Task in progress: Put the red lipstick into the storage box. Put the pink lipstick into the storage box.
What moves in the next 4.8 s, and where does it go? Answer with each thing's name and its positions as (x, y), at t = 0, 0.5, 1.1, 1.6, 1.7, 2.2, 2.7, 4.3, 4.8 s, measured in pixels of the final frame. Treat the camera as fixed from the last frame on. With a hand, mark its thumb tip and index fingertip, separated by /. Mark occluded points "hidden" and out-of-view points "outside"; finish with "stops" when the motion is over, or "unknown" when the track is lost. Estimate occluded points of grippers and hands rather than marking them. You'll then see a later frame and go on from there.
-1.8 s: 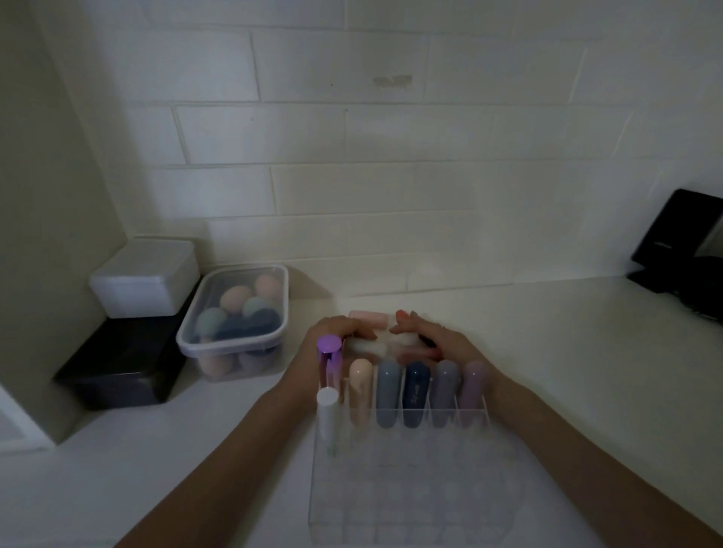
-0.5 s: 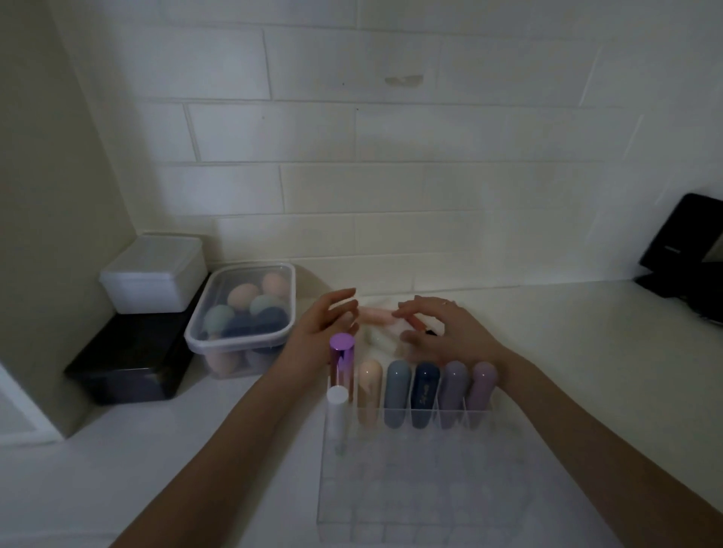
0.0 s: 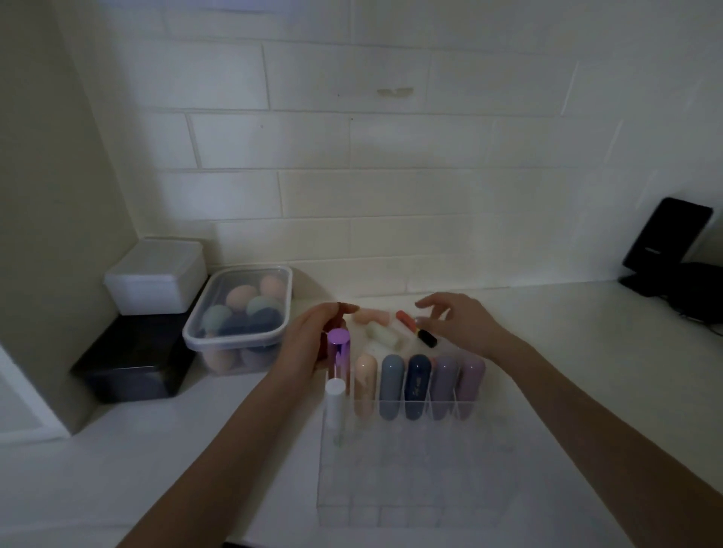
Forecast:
red lip gloss with black cap: (416, 329) (415, 294) (380, 410) (363, 415) (364, 411) stops
dark red lipstick: (332, 324) (331, 325) (297, 359) (297, 355) (297, 359) (310, 356) (392, 327) (389, 417) (389, 417)
left hand: (335, 307)/(356, 313) (326, 319)/(352, 314) (300, 354)/(300, 340) (306, 355)/(293, 339) (314, 358)/(285, 342) (330, 364)/(303, 357) (304, 375)/(314, 357) unknown
right hand: (411, 317)/(415, 309) (427, 291)/(415, 295) (382, 407)/(382, 396) (363, 402)/(362, 400) (360, 401)/(358, 391) (315, 356)/(311, 329) (401, 322)/(396, 294) unknown

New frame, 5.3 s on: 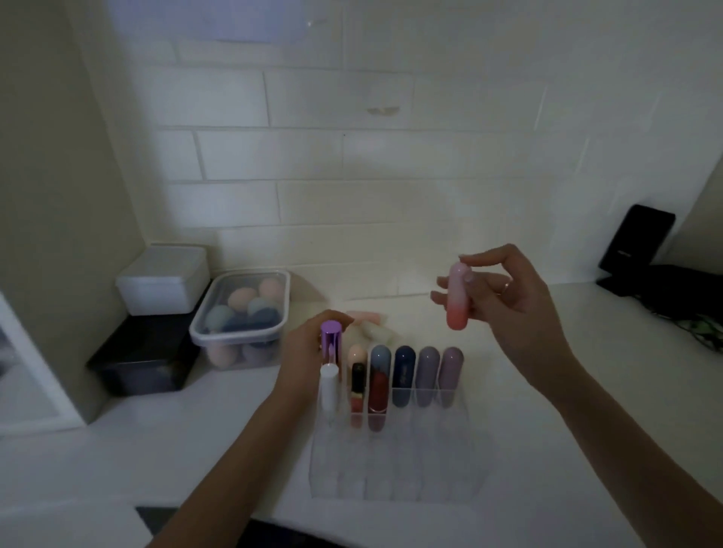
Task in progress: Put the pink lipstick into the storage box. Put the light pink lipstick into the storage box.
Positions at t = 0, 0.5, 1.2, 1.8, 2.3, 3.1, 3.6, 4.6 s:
coral pink gradient lipstick: (458, 296) (462, 378) (408, 391) (407, 404) stops
light pink lipstick: (364, 318) (364, 318) (364, 318) (364, 318) (371, 316) (314, 344) (303, 366) (430, 392)
off-white rounded lipstick: (375, 332) hidden hidden hidden hidden (460, 328) (504, 378) (485, 400)
left hand: (347, 332)/(357, 330) (320, 366)/(335, 371) (329, 369)/(333, 386) (330, 341)/(346, 344) (355, 321)/(357, 304) (326, 331)/(336, 321) (317, 352)/(320, 347) (426, 406)/(414, 378)
right hand: (464, 272)/(462, 267) (434, 365)/(420, 334) (406, 385)/(406, 363) (447, 319)/(431, 299) (378, 350)/(368, 319) (455, 329)/(442, 302) (506, 366)/(507, 341) (470, 378)/(450, 372)

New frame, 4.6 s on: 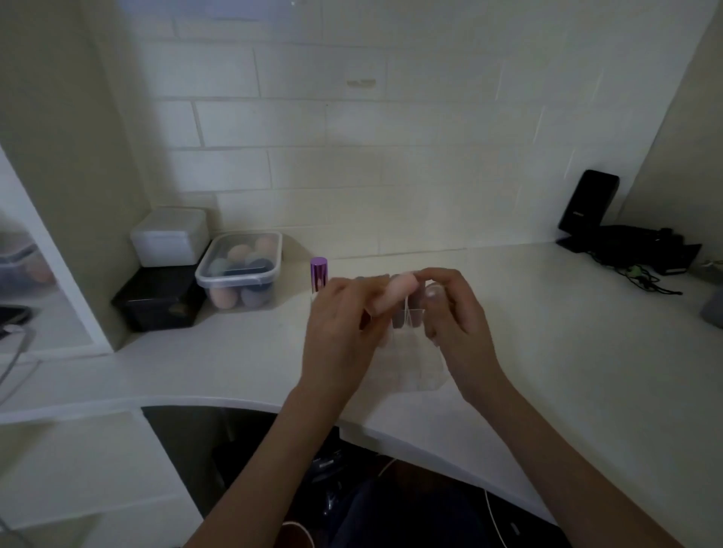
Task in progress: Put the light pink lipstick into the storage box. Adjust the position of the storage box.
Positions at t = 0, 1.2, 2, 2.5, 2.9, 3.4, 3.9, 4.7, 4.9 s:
clear plastic lipstick storage box: (385, 356) (385, 356) (385, 356) (385, 356) (385, 356) (385, 356) (380, 351) (348, 264) (336, 263)
red lip gloss with black cap: (343, 307) (343, 307) (343, 307) (343, 307) (343, 307) (343, 307) (343, 307) (325, 233) (313, 233)
dark red lipstick: (361, 318) (361, 318) (361, 318) (361, 318) (361, 318) (361, 318) (361, 318) (336, 236) (325, 236)
coral pink gradient lipstick: (381, 317) (381, 317) (381, 317) (381, 317) (381, 317) (381, 317) (381, 317) (350, 239) (337, 239)
light pink lipstick: (393, 293) (404, 305) (402, 323) (402, 323) (402, 323) (402, 323) (402, 323) (362, 240) (349, 239)
off-white rounded lipstick: (433, 293) (432, 314) (452, 306) (433, 305) (431, 299) (419, 313) (420, 322) (376, 240) (362, 239)
left hand: (392, 306)/(382, 284) (378, 303)/(384, 300) (384, 309)/(391, 309) (416, 312)/(413, 283) (391, 316)/(391, 314) (394, 324)/(388, 327) (370, 385)/(362, 352) (327, 286)/(335, 276) (319, 270)/(329, 258)
right hand: (424, 283)/(410, 282) (394, 317)/(409, 296) (444, 290)/(433, 275) (422, 302)/(411, 280) (434, 293)/(441, 287) (417, 306)/(421, 303) (418, 343)/(415, 314) (380, 262)/(377, 237) (369, 257)/(365, 235)

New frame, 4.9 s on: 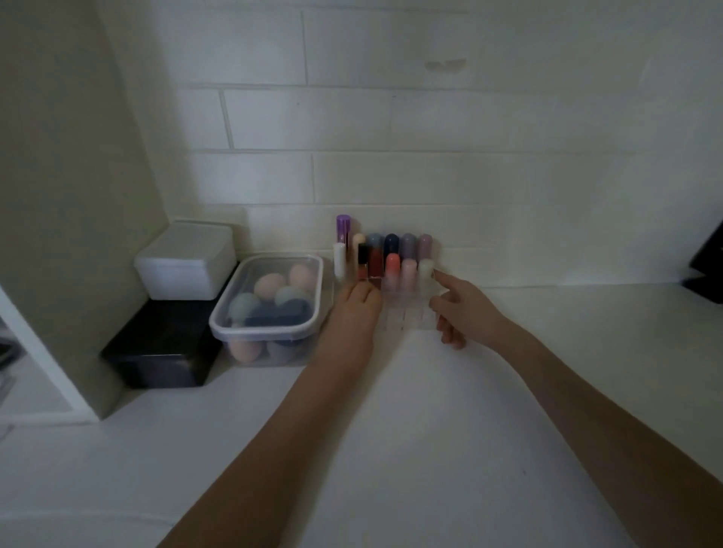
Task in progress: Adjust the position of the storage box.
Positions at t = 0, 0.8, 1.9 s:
red lip gloss with black cap: (363, 263) (353, 264) (346, 265)
left hand: (367, 312)/(381, 296) (383, 339)/(407, 305) (382, 334)/(408, 304)
right hand: (433, 298)/(427, 266) (349, 254)/(350, 240) (351, 254)/(353, 241)

